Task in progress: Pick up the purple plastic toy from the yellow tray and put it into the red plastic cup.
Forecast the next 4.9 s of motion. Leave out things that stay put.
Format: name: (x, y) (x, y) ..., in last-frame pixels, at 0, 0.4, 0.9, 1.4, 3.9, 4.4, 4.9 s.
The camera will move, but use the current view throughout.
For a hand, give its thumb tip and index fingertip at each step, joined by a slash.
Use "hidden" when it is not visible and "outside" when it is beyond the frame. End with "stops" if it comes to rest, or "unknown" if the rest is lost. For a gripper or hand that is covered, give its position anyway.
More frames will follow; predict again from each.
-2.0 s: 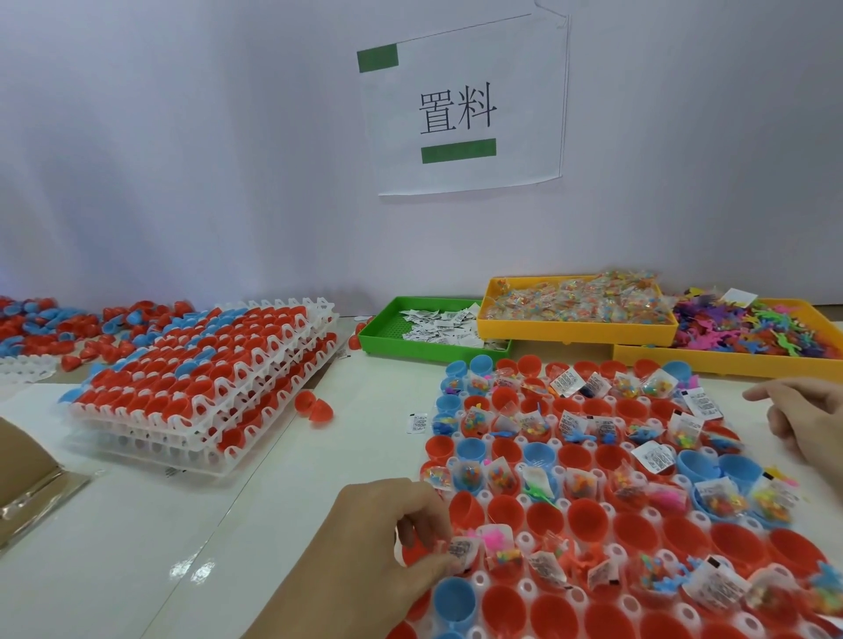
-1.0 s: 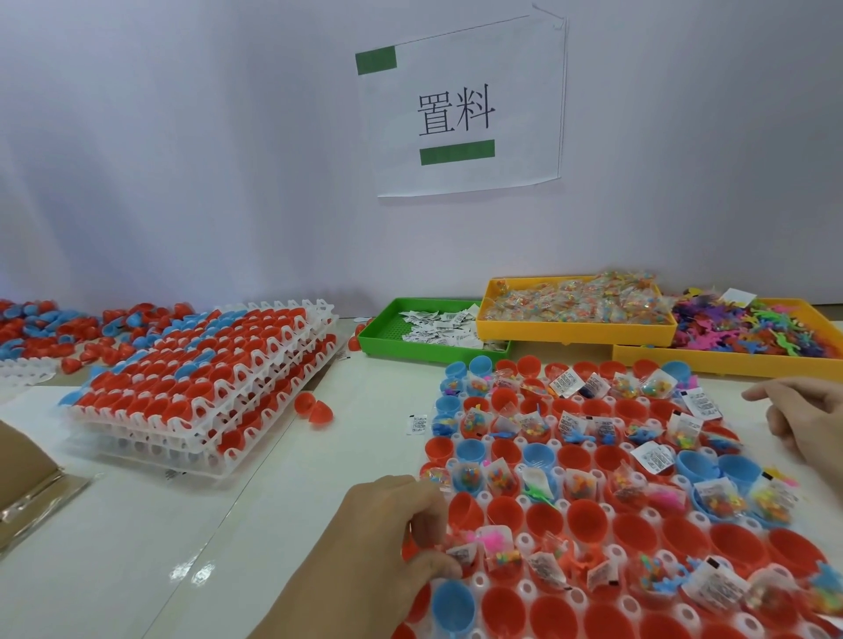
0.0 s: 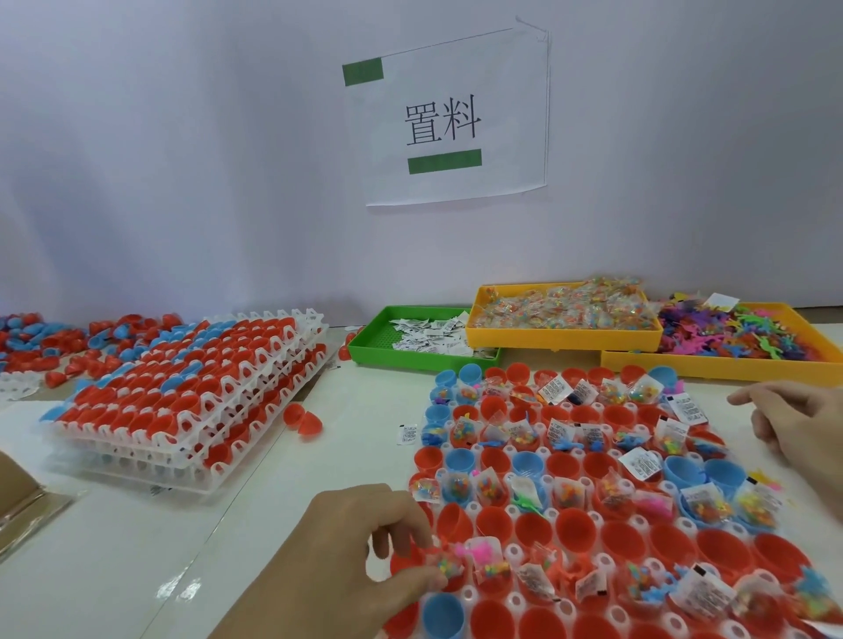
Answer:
left hand: (454, 577)/(435, 552) (538, 309)/(543, 303) unknown
right hand: (770, 392)/(735, 400) (751, 389)/(727, 405) stops

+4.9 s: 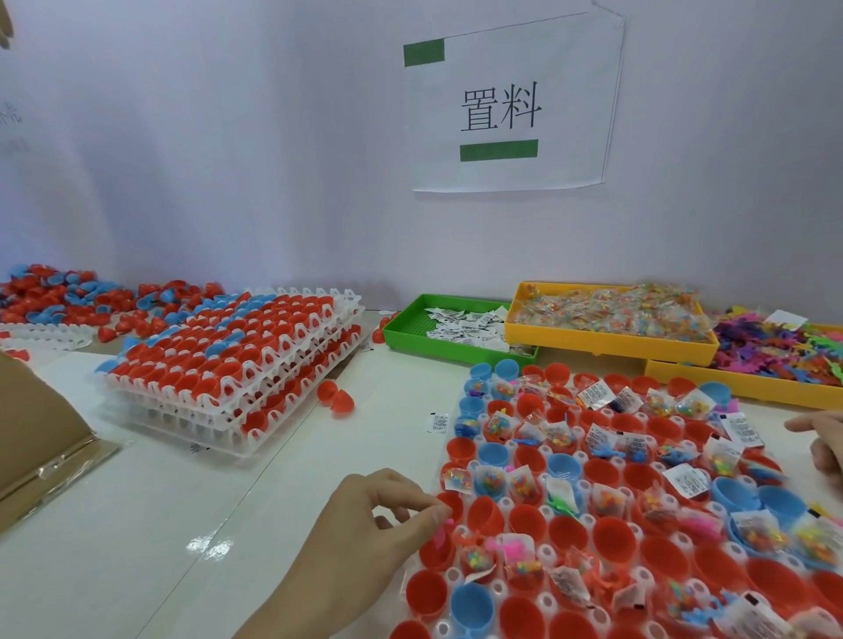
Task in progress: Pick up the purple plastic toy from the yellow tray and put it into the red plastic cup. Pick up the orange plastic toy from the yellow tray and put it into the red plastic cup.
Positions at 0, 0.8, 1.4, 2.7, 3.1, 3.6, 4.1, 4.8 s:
clear packet of colorful candy: hidden hidden hidden (619, 282) (600, 292) (453, 431) (425, 503) (433, 531)
left hand: (451, 500)/(459, 511) (595, 317)/(598, 320) (649, 304)/(650, 307) (628, 273)/(632, 271) (602, 276)/(611, 272) (468, 440)/(473, 428) (426, 510)/(441, 510) (445, 542)/(441, 528)
right hand: (795, 428)/(777, 436) (816, 418)/(787, 433) (813, 415)/(782, 426) (811, 417)/(782, 427) (808, 415)/(783, 420) (761, 414)/(744, 409) (759, 409)/(736, 392) (769, 411)/(740, 389)

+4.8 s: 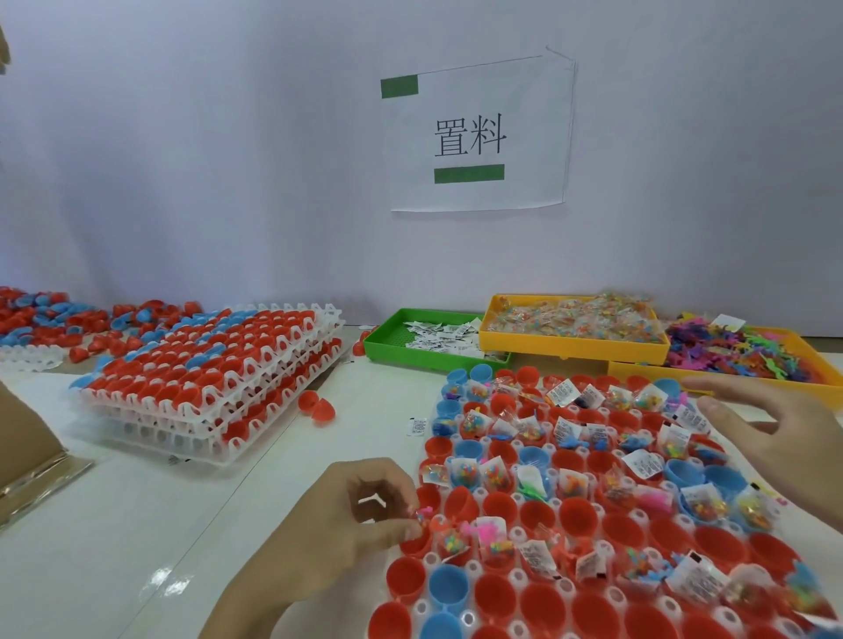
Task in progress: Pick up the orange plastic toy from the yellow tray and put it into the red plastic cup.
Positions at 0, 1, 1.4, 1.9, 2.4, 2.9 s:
clear packet of colorful candy: (414, 526) (416, 526) (417, 526) (422, 533) (426, 539) (426, 539)
right hand: (706, 393)/(681, 375) (474, 332)/(456, 333) (474, 338)/(465, 347) (472, 338)/(469, 346) (470, 345)/(462, 351) (465, 319)/(448, 312)

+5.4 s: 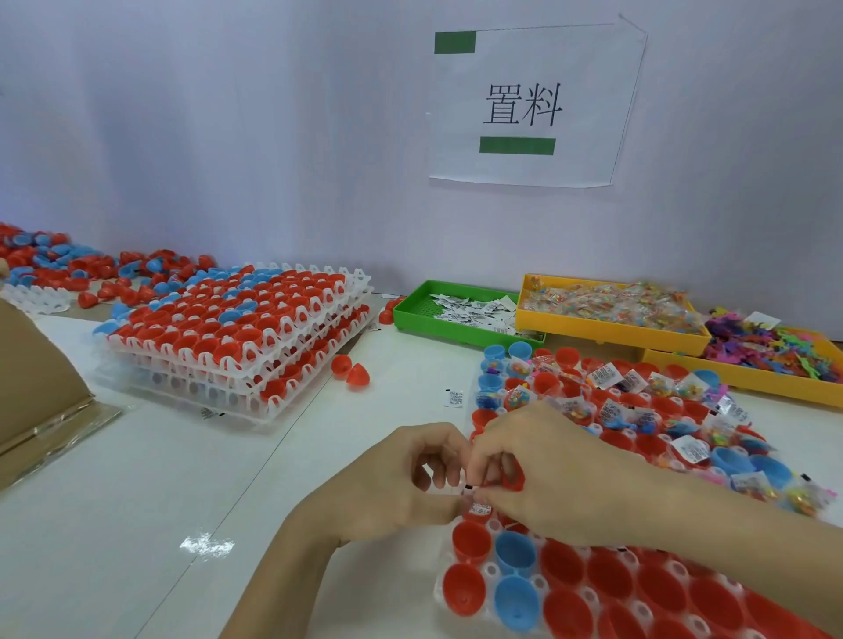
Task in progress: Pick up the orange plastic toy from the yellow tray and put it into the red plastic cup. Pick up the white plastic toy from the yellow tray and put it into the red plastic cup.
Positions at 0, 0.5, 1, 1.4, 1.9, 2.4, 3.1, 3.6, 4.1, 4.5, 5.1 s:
blue plastic toy figure: hidden hidden hidden hidden hidden hidden (770, 322) (790, 328) (773, 289) (749, 359) (793, 445)
left hand: (476, 503)/(479, 479) (469, 491)/(471, 494) (475, 493)/(470, 490) (469, 456)/(464, 459) (712, 308)/(725, 314) (748, 349)/(756, 339) (760, 322)/(768, 327) (745, 308)/(735, 308) (779, 296)/(776, 301) (770, 371)/(746, 377) (732, 459)/(747, 468)

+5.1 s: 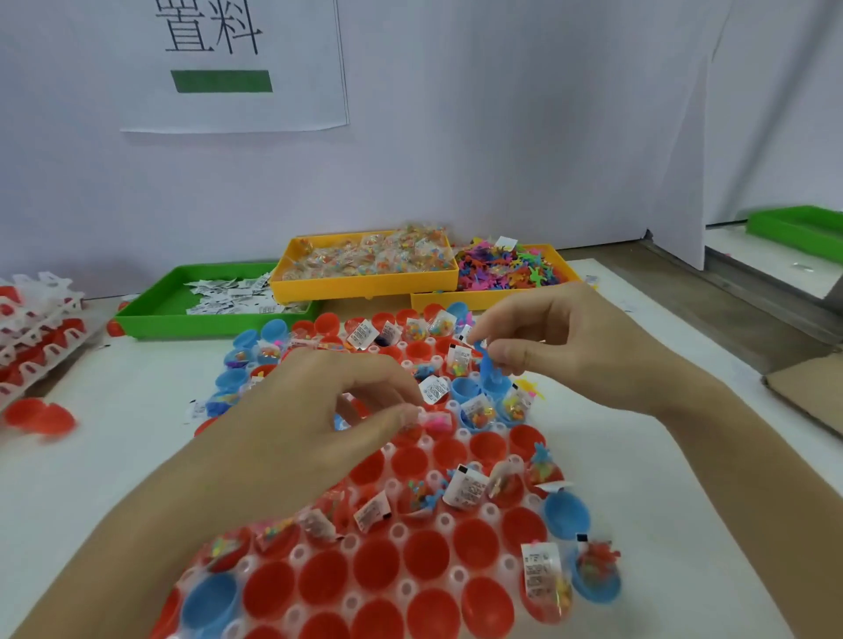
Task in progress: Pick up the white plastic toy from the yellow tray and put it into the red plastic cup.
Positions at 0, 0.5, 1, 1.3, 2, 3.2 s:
blue plastic toy figure: (489, 365) (507, 496) (486, 579) (492, 585) (480, 581) (480, 581)
left hand: (415, 407)/(432, 410) (449, 532)/(457, 504) (461, 569)/(471, 535) (467, 562)/(476, 539) (393, 361)/(397, 375) (386, 225)/(388, 229)
right hand: (486, 347)/(469, 341) (511, 484)/(488, 482) (483, 567)/(462, 579) (476, 571)/(460, 582) (499, 328)/(483, 331) (530, 315)/(516, 311)

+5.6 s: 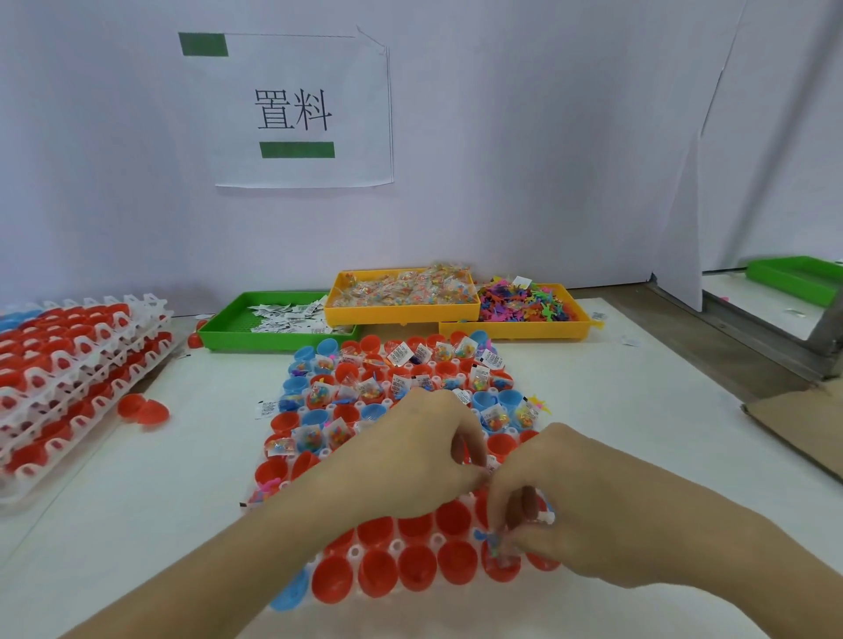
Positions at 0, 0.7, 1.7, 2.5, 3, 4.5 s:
small white printed sachet: hidden hidden hidden (410, 336) (469, 416) hidden

